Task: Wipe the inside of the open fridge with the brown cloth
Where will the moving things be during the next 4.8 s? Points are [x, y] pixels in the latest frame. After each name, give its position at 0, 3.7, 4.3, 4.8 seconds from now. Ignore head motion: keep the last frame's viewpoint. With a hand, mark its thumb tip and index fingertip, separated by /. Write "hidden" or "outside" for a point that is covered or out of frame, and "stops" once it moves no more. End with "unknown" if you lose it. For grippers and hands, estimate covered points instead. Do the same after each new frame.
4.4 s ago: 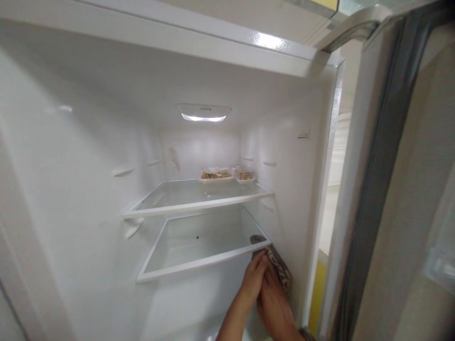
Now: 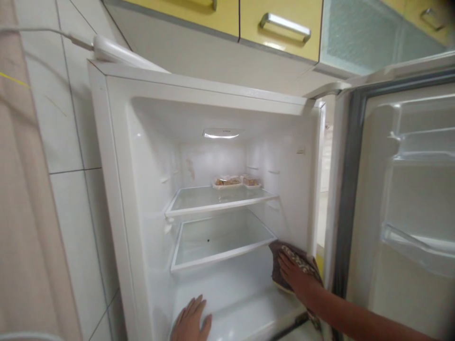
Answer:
brown patterned cloth: [294, 266] [199, 254] [253, 258] [256, 267]
left hand: [206, 318]/[205, 302] [191, 263]/[187, 261] [190, 261]/[193, 266] [191, 260]/[194, 263]
right hand: [288, 278]/[275, 267] [211, 239]/[205, 235] [265, 254]/[261, 248] [272, 268]/[264, 257]

